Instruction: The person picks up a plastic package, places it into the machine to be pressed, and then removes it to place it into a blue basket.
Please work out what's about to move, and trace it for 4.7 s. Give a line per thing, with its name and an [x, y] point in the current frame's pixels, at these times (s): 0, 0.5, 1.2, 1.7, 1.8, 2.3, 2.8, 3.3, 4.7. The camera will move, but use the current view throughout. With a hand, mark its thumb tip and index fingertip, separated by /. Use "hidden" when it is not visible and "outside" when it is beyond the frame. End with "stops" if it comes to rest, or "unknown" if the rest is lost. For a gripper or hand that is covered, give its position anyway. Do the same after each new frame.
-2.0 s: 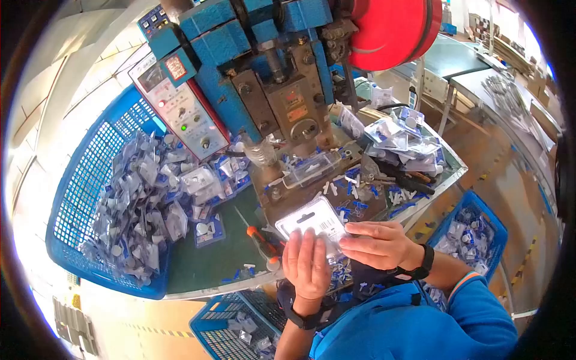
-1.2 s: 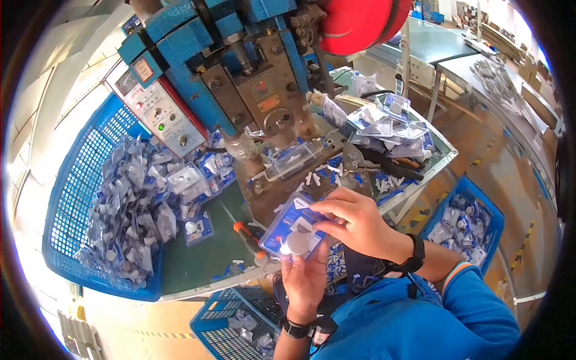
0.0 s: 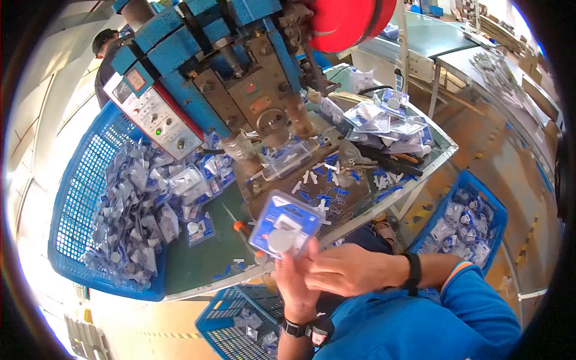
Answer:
blue-card plastic blister package: [286, 227] [409, 219] hidden hidden hidden hidden hidden hidden hidden
blue-card plastic blister package: [200, 229] [200, 229] [179, 227] [297, 172] [295, 168] [294, 164] stops
left hand: [283, 253]/[281, 231] [314, 251]/[309, 235] [186, 242]/[189, 246] [282, 190]/[292, 188] [282, 196]/[264, 186] [292, 200]/[289, 180] stops
right hand: [317, 287]/[313, 278] [425, 224]/[424, 206] [382, 225]/[371, 209] [328, 185]/[322, 175] [326, 182]/[322, 173] stops

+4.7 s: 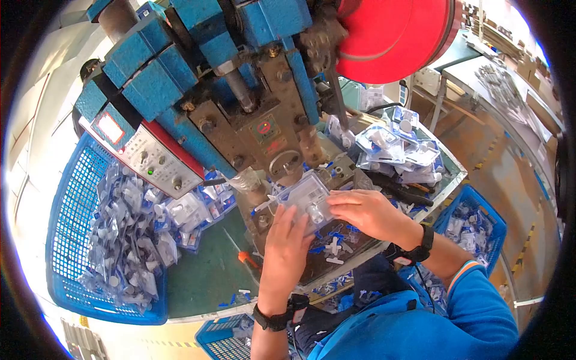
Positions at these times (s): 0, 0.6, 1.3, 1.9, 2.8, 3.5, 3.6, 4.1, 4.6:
blue-card plastic blister package: [307, 202] [311, 212] [314, 259] [328, 263] hidden hidden hidden hidden hidden
blue-card plastic blister package: [188, 211] [188, 211] [188, 211] [188, 211] [188, 211] [187, 209] [187, 208] [194, 246] [273, 245]
left hand: [307, 238]/[305, 217] [315, 244]/[310, 233] [321, 284]/[325, 291] [316, 290]/[316, 269] [208, 265]/[211, 262] [194, 224]/[186, 202] [195, 220]/[189, 202] [210, 256]/[198, 239] [261, 258]/[266, 235]
right hand: [340, 218]/[334, 211] [345, 232]/[338, 225] [359, 279]/[352, 278] [351, 271]/[352, 238] [484, 233]/[481, 226] [478, 235]/[478, 221] [469, 236]/[469, 222] [427, 245]/[422, 233] [349, 282]/[335, 246]

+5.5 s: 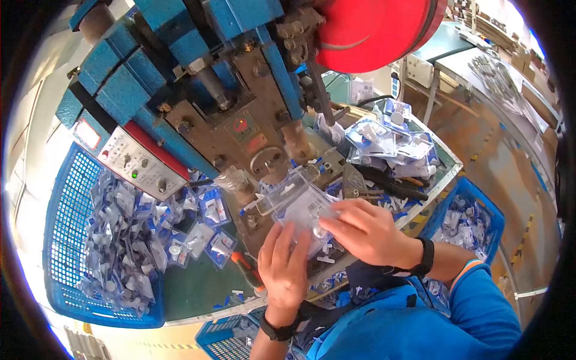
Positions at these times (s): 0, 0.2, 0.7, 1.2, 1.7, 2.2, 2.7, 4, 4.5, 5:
blue-card plastic blister package: [306, 219] [298, 202] [296, 200] [293, 201] [293, 201] [293, 199] [293, 199] [296, 211] [310, 269] [336, 298]
left hand: [299, 248]/[304, 231] [288, 234]/[291, 216] [301, 237]/[291, 217] [299, 237]/[289, 214] [298, 238]/[291, 215] [300, 236]/[289, 215] [300, 237]/[289, 215] [308, 249]/[297, 238] [296, 272]/[287, 256] [316, 288]/[310, 278]
right hand: [337, 232]/[325, 217] [333, 226]/[323, 215] [332, 222]/[320, 214] [330, 223]/[318, 213] [330, 224]/[319, 216] [330, 221]/[319, 214] [330, 222]/[319, 214] [333, 237]/[325, 233] [353, 281]/[343, 282] [339, 274]/[324, 268]

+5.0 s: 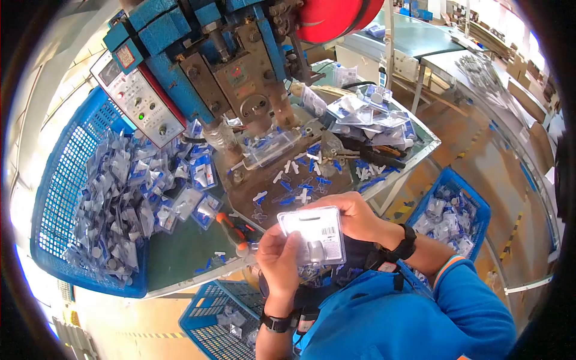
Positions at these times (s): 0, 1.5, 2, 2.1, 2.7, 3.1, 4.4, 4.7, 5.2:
blue-card plastic blister package: [312, 236] [317, 244] [322, 245] [322, 244] [303, 261] [315, 244] [289, 220] [359, 223] hidden
left hand: [294, 233]/[289, 223] [297, 232]/[296, 228] [299, 232]/[300, 232] [299, 231]/[300, 230] [304, 238]/[327, 223] [278, 241]/[289, 232] [251, 232]/[255, 224] [306, 221]/[313, 209] [210, 226]/[196, 203]
right hand: [317, 219]/[302, 210] [326, 222]/[312, 214] [324, 231]/[315, 219] [324, 231]/[315, 219] [315, 234]/[306, 221] [316, 233]/[310, 219] [334, 281]/[324, 269] [377, 215]/[369, 193] [417, 205]/[414, 183]

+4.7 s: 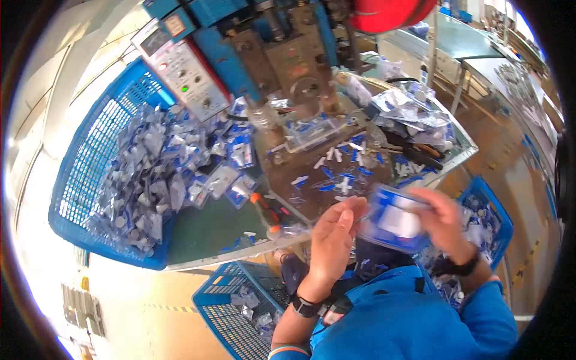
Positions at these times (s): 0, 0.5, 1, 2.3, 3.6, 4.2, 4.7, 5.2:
blue-card plastic blister package: [241, 190] [242, 186] hidden [348, 261] [323, 141] stops
orange and black screwdriver: [262, 207] [262, 207] [285, 254] hidden hidden hidden hidden hidden
left hand: [346, 210]/[354, 199] [243, 205]/[231, 181] [218, 196]/[217, 191] [361, 230]/[365, 207] [315, 174]/[317, 158] [321, 175]/[320, 158] [321, 173]/[317, 157] [321, 174]/[320, 161]
right hand: [414, 213]/[410, 190] [451, 209]/[450, 186] [385, 230]/[374, 216] [365, 245]/[348, 240] [349, 163]/[342, 145] [348, 161]/[343, 145] stops

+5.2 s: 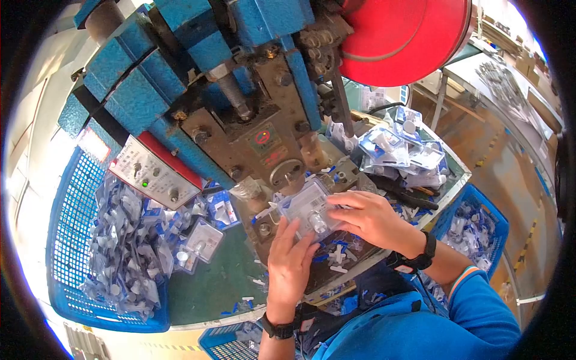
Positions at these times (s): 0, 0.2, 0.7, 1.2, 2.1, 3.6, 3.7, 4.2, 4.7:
blue-card plastic blister package: [309, 211] [308, 211] [310, 211] [308, 206] [311, 273] [321, 294] [318, 296] [404, 276] hidden
left hand: [313, 247]/[310, 235] [313, 247]/[310, 234] [313, 248]/[311, 234] [310, 243]/[306, 225] [307, 295]/[302, 268] [294, 303]/[306, 287] [288, 307]/[300, 288] [369, 292]/[377, 277] [205, 253]/[188, 251]
right hand: [339, 228]/[333, 215] [339, 229]/[333, 215] [340, 228]/[333, 215] [340, 226]/[332, 214] [358, 278]/[356, 255] [351, 353]/[347, 343] [362, 347]/[358, 338] [422, 278]/[420, 255] [457, 250]/[455, 228]

